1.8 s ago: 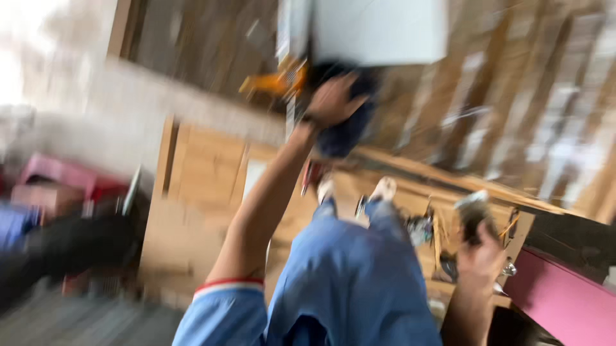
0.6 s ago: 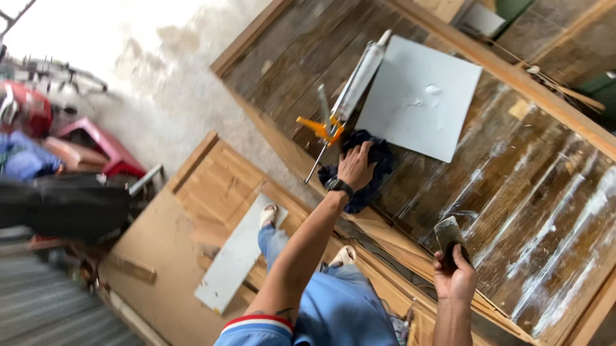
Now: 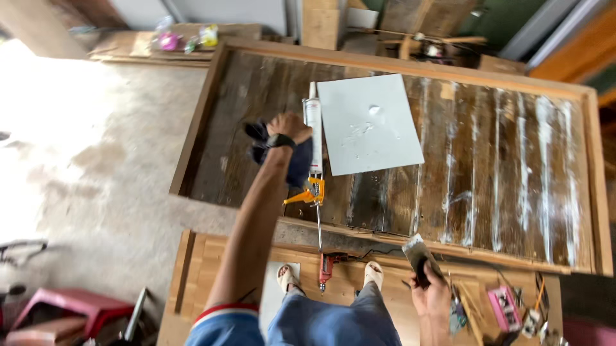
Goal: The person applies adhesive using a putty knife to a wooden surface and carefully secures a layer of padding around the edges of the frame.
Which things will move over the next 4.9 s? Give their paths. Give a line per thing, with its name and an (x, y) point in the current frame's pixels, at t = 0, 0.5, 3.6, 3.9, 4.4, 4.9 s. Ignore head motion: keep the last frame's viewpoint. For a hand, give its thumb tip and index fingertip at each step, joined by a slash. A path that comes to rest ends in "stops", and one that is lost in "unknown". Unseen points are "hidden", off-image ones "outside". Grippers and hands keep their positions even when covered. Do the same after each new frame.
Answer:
dark blue rag: (284, 154) (308, 175) (324, 255) (252, 92) (295, 249) (266, 124)
putty knife: (420, 258) (436, 300) (395, 288) (409, 318) (402, 268) (444, 137)
orange caulking gun with white tube: (314, 149) (330, 142) (513, 146) stops
white square board: (370, 124) (370, 124) (370, 124) (370, 124) (370, 124) (407, 115)
left hand: (309, 134)/(299, 130) (344, 144)/(330, 146) (318, 244)/(329, 239) (262, 102)/(265, 81) (288, 248)/(296, 239) (274, 132)/(273, 120)
right hand: (426, 265)/(424, 262) (443, 309)/(439, 301) (401, 294)/(395, 285) (416, 316)/(402, 306) (413, 273)/(409, 270) (453, 133)/(460, 135)

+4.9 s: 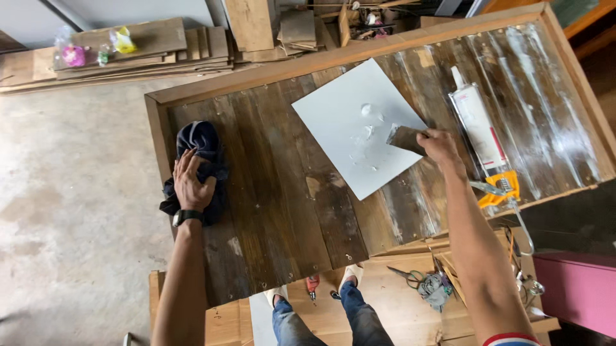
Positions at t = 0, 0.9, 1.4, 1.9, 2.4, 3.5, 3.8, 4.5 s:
dark blue rag: (199, 171) (302, 124) (327, 192) (414, 195) (331, 251) (342, 240) stops
putty knife: (406, 138) (557, 257) (506, 231) (463, 210) (426, 191) (394, 182) (367, 133) (356, 134)
white square board: (364, 128) (498, 160) (449, 157) (408, 154) (375, 151) (329, 153) stops
left hand: (212, 180)/(207, 165) (326, 140)/(326, 121) (327, 184)/(331, 182) (429, 209)/(429, 202) (337, 261)/(334, 248) (341, 263)/(324, 216) (343, 261)/(321, 211) (337, 257)/(318, 210)
right hand: (415, 134)/(423, 133) (549, 270)/(559, 264) unknown

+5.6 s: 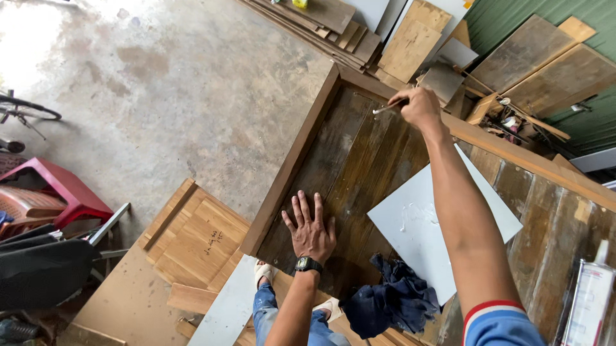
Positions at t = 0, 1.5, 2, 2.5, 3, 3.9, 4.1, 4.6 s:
putty knife: (389, 107) (375, 105) (372, 109) (372, 108) (375, 110) (373, 107) (373, 109) (370, 116)
right hand: (404, 110)/(389, 106) (393, 109)/(378, 108) (388, 111)/(373, 111) (390, 112)/(374, 112) (395, 111)/(379, 113) (392, 104)/(377, 102) (392, 107)/(375, 106) (386, 120)/(370, 117)

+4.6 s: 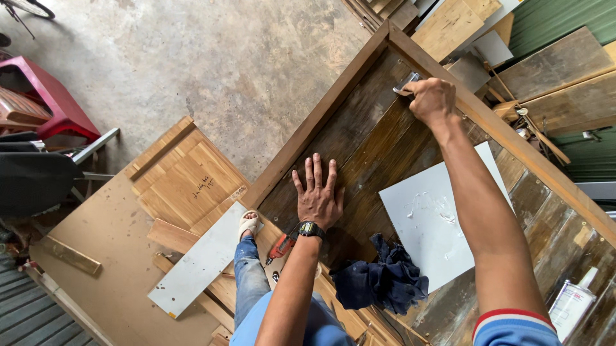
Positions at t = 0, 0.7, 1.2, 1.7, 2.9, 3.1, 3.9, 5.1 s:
putty knife: (405, 91) (404, 106) (398, 102) (422, 98) (412, 97) (410, 101) (391, 120) (406, 107)
left hand: (343, 189)/(334, 161) (343, 189)/(333, 161) (343, 190)/(332, 162) (302, 156)/(288, 146) stops
right hand: (422, 99)/(406, 92) (425, 112)/(405, 104) (413, 109)/(397, 104) (431, 100)/(425, 91) (428, 98)/(414, 91) (423, 103)/(410, 94) (406, 120)/(393, 111) (414, 115)/(401, 106)

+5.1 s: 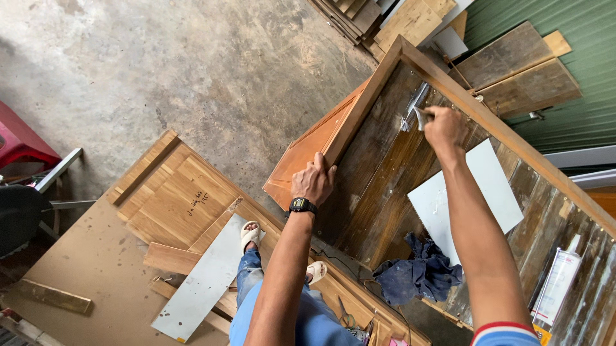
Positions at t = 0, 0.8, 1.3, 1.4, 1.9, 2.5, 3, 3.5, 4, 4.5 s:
putty knife: (424, 116) (418, 121) (416, 119) (419, 110) (413, 115) (407, 129) (408, 122) (426, 115) (421, 97) (408, 127)
right hand: (432, 124)/(419, 116) (427, 140)/(419, 141) (425, 137)/(412, 128) (430, 127)/(420, 116) (429, 121)/(413, 114) (418, 141)/(401, 136) (415, 136)/(406, 132) (433, 118)/(424, 110) (431, 105)/(419, 98) (420, 139)/(405, 128)

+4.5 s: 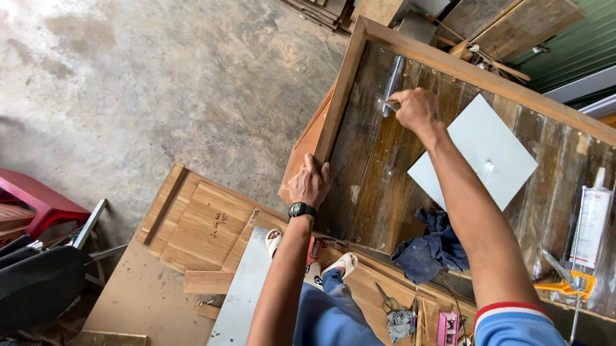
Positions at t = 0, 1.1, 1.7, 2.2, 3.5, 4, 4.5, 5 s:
putty knife: (391, 105) (392, 125) (437, 184) (507, 170) (443, 150) (397, 112) (392, 107) (390, 132)
left hand: (326, 165)/(313, 164) (328, 164)/(316, 163) (330, 165)/(313, 161) (451, 255)/(449, 210) (392, 216)/(384, 186) (323, 172)/(310, 173) stops
right hand: (406, 114)/(388, 107) (402, 136)/(392, 137) (455, 196)/(436, 177) (516, 175)/(506, 169) (446, 150)/(450, 141) (403, 108)/(397, 104) (398, 103)/(391, 101) (401, 132)/(387, 128)

